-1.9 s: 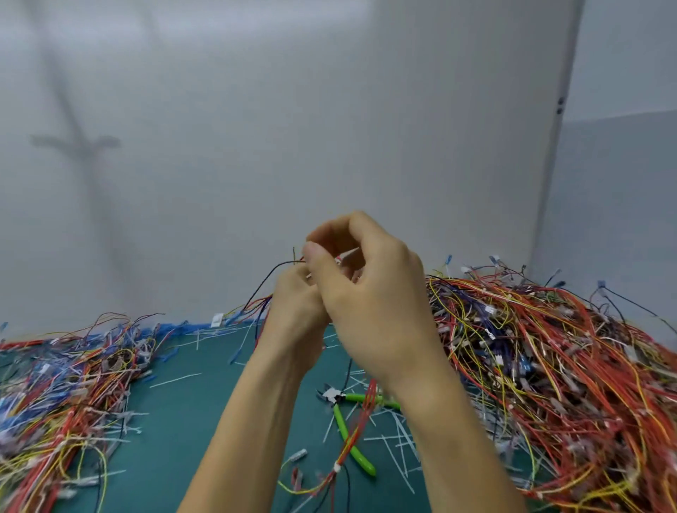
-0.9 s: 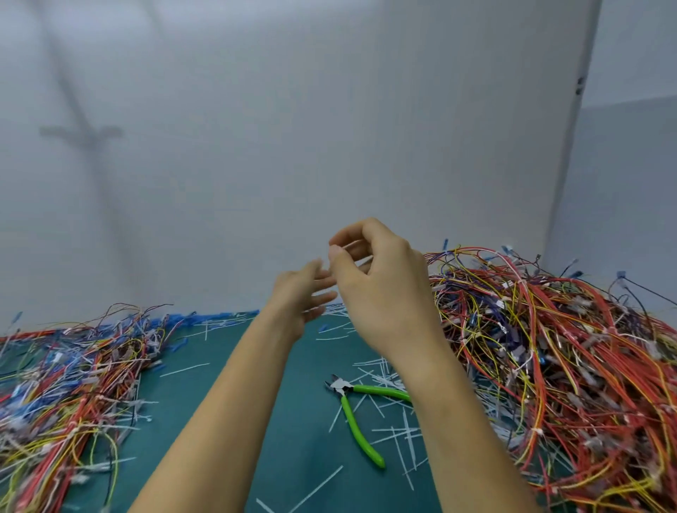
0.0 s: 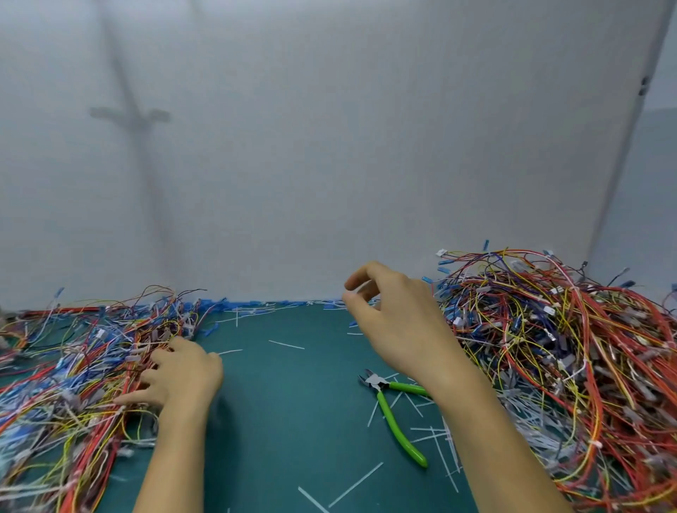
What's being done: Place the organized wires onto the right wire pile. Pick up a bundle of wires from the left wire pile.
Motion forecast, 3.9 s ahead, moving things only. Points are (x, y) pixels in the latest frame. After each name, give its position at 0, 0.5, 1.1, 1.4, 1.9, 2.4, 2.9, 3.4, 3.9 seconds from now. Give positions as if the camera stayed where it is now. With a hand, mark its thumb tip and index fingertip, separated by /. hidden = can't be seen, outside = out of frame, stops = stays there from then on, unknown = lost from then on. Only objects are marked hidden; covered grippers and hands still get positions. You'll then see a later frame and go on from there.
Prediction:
multicolored wire bundle: hidden hidden hidden (103, 391) (93, 399) (145, 351) (307, 325) (360, 317) (334, 299)
left hand: (204, 358)/(168, 352) (191, 352)/(160, 351) (192, 354)/(150, 340) (182, 362)/(129, 356) (168, 355)/(158, 346) (244, 261)/(243, 245) (300, 231)/(309, 250) (376, 330)/(378, 329) (353, 268)/(355, 256)
right hand: (347, 288)/(344, 286) (340, 294)/(339, 299) (341, 299)/(339, 306) (338, 299)/(339, 308) (334, 303)/(337, 312) (304, 330)/(302, 308) (358, 287)/(349, 295) (404, 269)/(412, 243) (343, 237)/(343, 249)

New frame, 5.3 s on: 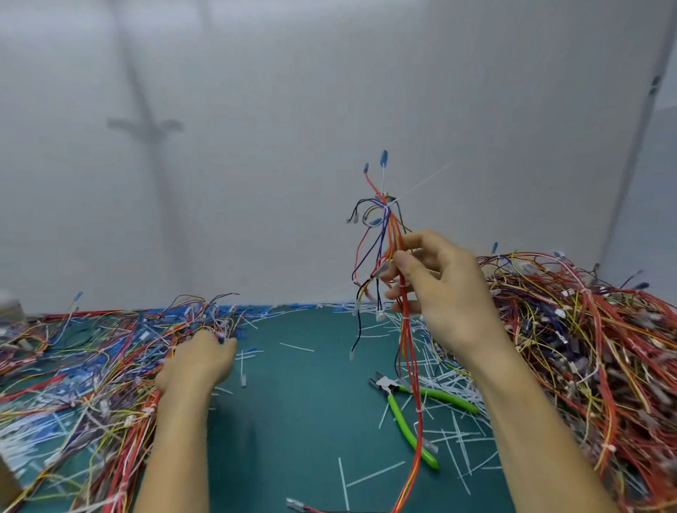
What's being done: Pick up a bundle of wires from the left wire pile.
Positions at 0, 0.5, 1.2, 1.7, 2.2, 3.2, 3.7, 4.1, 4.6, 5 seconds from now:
multicolored wire bundle: (403, 291) (369, 290) (365, 299) (372, 282) (337, 275) (370, 288) (331, 277) (317, 268) (313, 268) (334, 266)
left hand: (229, 338)/(211, 355) (332, 227)/(366, 262) (368, 261)/(354, 249) (351, 240)/(347, 281) (336, 248)/(335, 245) (375, 303)/(377, 295) (336, 265)/(329, 248) (301, 243)/(291, 228) (286, 245)/(282, 236) (350, 303)/(353, 263)
right hand: (398, 249)/(387, 253) (363, 269)/(356, 265) (359, 297)/(353, 311) (373, 264)/(359, 266) (358, 290)/(366, 300) (365, 260)/(355, 247) (367, 264)/(367, 247) (333, 332)/(331, 330) (357, 290)/(333, 296) (369, 240)/(347, 253)

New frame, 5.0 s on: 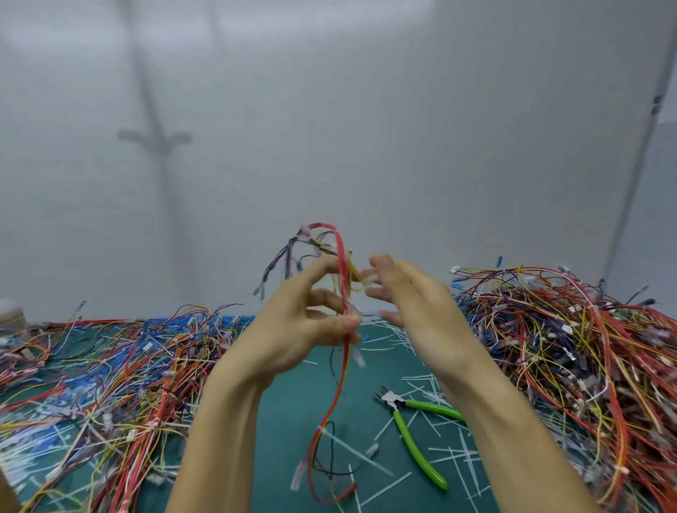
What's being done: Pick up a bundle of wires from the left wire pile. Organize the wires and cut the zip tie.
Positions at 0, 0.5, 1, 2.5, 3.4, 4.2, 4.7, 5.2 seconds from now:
multicolored wire bundle: (344, 280) (410, 291) (335, 313) (339, 294) (348, 295) (358, 294) (357, 292) (381, 290)
green-handled wire cutters: (411, 418) (411, 418) (411, 418) (398, 321) (400, 291) (387, 299) (389, 298) (415, 291)
left hand: (359, 318)/(362, 278) (360, 363)/(382, 329) (311, 252)/(340, 263) (340, 261)/(328, 254) (339, 262)/(339, 251) (356, 263)/(350, 255) (351, 265)/(349, 254) (338, 273)/(360, 262)
right hand: (381, 257)/(356, 268) (393, 279)/(376, 279) (340, 364)/(325, 347) (400, 309)/(405, 302) (375, 268)/(368, 303) (383, 279)/(380, 331) (377, 276)/(389, 338) (365, 286)/(380, 296)

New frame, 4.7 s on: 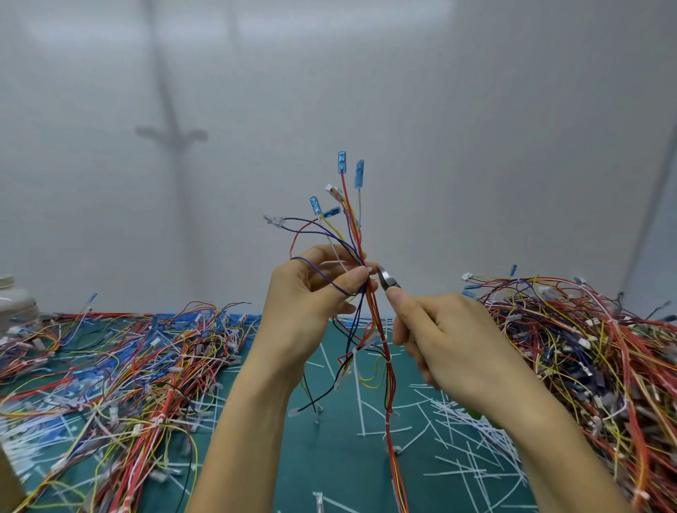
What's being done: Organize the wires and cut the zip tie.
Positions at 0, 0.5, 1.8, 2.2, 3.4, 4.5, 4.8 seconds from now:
multicolored wire bundle: (369, 296) (395, 296) (382, 318) (360, 308) (337, 299) stops
green-handled wire cutters: (403, 304) (430, 298) (432, 303) (430, 308) (399, 321) (406, 326) (432, 301)
left hand: (364, 268)/(363, 257) (351, 276)/(373, 266) (401, 348)/(384, 302) (375, 300)/(363, 305) (363, 284)/(347, 267) (361, 294)/(353, 280) (329, 252)/(335, 274)
right hand: (391, 281)/(401, 345) (378, 291)/(393, 301) (391, 287)/(395, 297) (386, 325)/(382, 309) (388, 303)/(401, 348) (385, 310)/(404, 343) (401, 277)/(410, 314)

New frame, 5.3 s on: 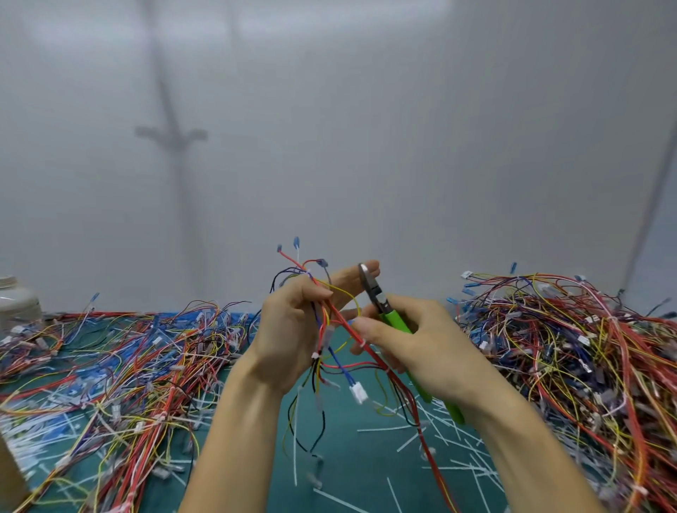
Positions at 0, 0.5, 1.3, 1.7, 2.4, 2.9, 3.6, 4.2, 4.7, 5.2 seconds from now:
multicolored wire bundle: (333, 312) (361, 301) (357, 285) (351, 284) (350, 285) (344, 285) (347, 297) (341, 295) (340, 289) (339, 286)
green-handled wire cutters: (394, 319) (428, 298) (451, 285) (400, 313) (394, 314) (403, 308) (411, 314) (392, 325) (390, 327) (392, 331)
left hand: (331, 292)/(376, 274) (379, 279)/(383, 323) (380, 297)/(372, 290) (364, 289)/(364, 281) (362, 294)/(368, 279) (352, 286)/(353, 285) (366, 308)/(352, 256) (355, 297)/(345, 273) (349, 292)/(349, 269) (347, 293)/(353, 266)
right hand: (352, 320)/(356, 332) (376, 298)/(393, 293) (412, 270)/(414, 275) (398, 288)/(398, 338) (392, 291)/(393, 337) (400, 283)/(397, 335) (374, 309)/(370, 321) (377, 303)/(396, 346) (372, 303)/(411, 348) (377, 302)/(373, 350)

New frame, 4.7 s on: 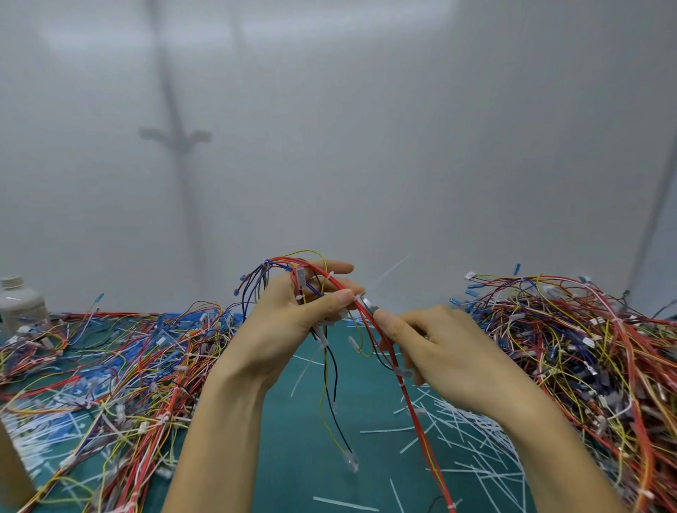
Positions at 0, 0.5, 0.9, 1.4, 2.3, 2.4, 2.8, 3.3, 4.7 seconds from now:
multicolored wire bundle: (343, 290) (342, 287) (343, 285) (351, 288) (337, 295) (334, 299) (318, 294) (351, 290) (337, 280)
green-handled wire cutters: (394, 328) (395, 332) (397, 330) (400, 330) (408, 323) (398, 326) (362, 336) (420, 301) (427, 315)
left hand: (352, 293)/(352, 270) (350, 294)/(356, 267) (355, 292)/(358, 263) (361, 296)/(367, 268) (348, 293)/(342, 276) (343, 293)/(333, 282) (339, 287)/(336, 287) (362, 296)/(346, 272) (367, 282)/(347, 253)
right hand: (376, 305)/(414, 349) (380, 304)/(376, 351) (384, 307)/(403, 359) (383, 304)/(417, 349) (367, 318)/(383, 336) (356, 329)/(373, 340) (319, 358)/(333, 309) (386, 276)/(379, 298) (391, 304)/(430, 340)

